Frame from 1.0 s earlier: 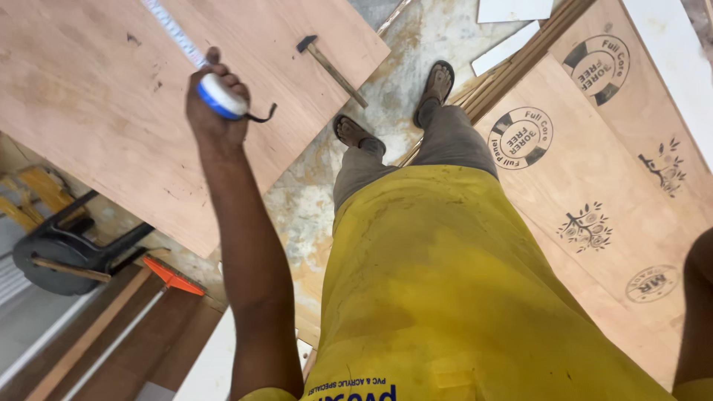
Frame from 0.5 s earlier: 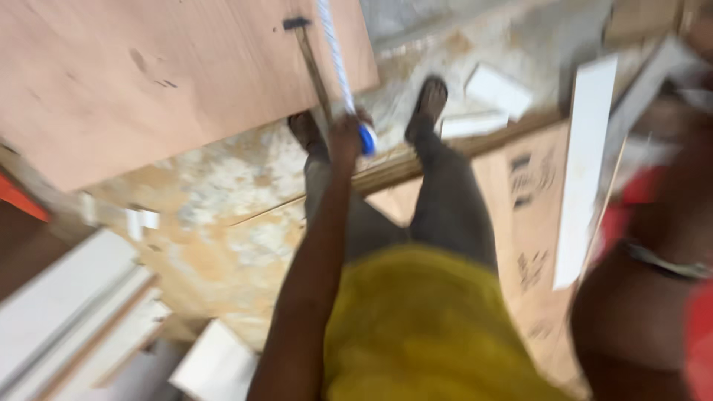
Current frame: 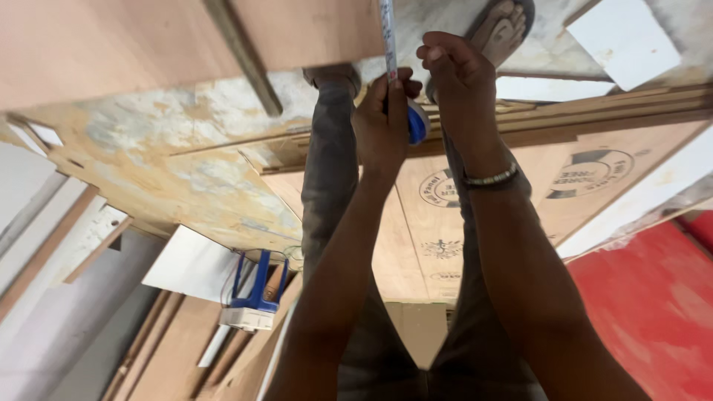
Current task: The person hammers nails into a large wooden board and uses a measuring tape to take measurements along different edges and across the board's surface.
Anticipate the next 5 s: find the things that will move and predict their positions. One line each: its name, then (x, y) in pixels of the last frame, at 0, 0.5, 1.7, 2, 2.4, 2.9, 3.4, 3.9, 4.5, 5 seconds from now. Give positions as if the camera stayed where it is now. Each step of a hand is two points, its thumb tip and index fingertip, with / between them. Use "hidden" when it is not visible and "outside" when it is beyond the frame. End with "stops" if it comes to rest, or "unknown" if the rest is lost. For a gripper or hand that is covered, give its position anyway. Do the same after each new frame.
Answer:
blue and white measuring tape: (412, 121) (397, 98) stops
left hand: (396, 82)/(408, 73) (402, 71)/(405, 62) (397, 74)/(399, 50) stops
right hand: (438, 51)/(430, 42) (396, 9)/(388, 12) (401, 4)/(394, 8) (400, 4)/(394, 15) (398, 4)/(394, 11) outside/(391, 10) stops

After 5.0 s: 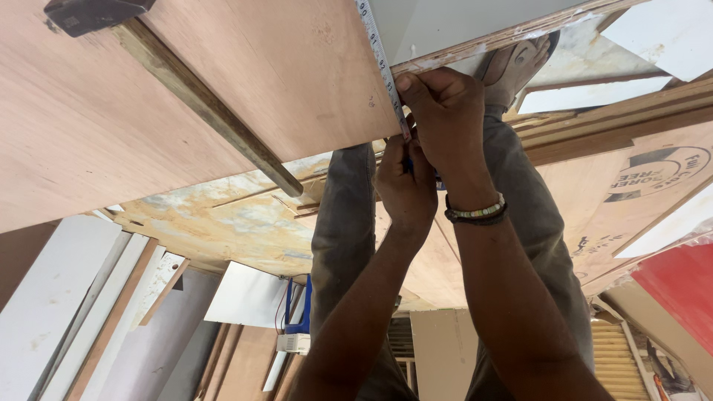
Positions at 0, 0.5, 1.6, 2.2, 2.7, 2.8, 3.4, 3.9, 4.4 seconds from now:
blue and white measuring tape: (419, 168) (420, 168) (416, 168) (417, 167) (441, 189) (432, 208) (291, 181) (395, 181) (333, 322)
left hand: (414, 140)/(414, 118) (414, 140)/(413, 119) (413, 138)/(415, 120) (413, 136)/(417, 126) (412, 159)/(426, 155) (407, 167)/(419, 168) (229, 128)/(265, 92) (386, 184)/(427, 124) (336, 337)/(370, 302)
right hand: (403, 76)/(397, 84) (404, 76)/(398, 84) (400, 77)/(398, 93) (401, 77)/(395, 89) (399, 77)/(394, 76) (409, 68)/(405, 73) (418, 23)/(416, 50) outside outside

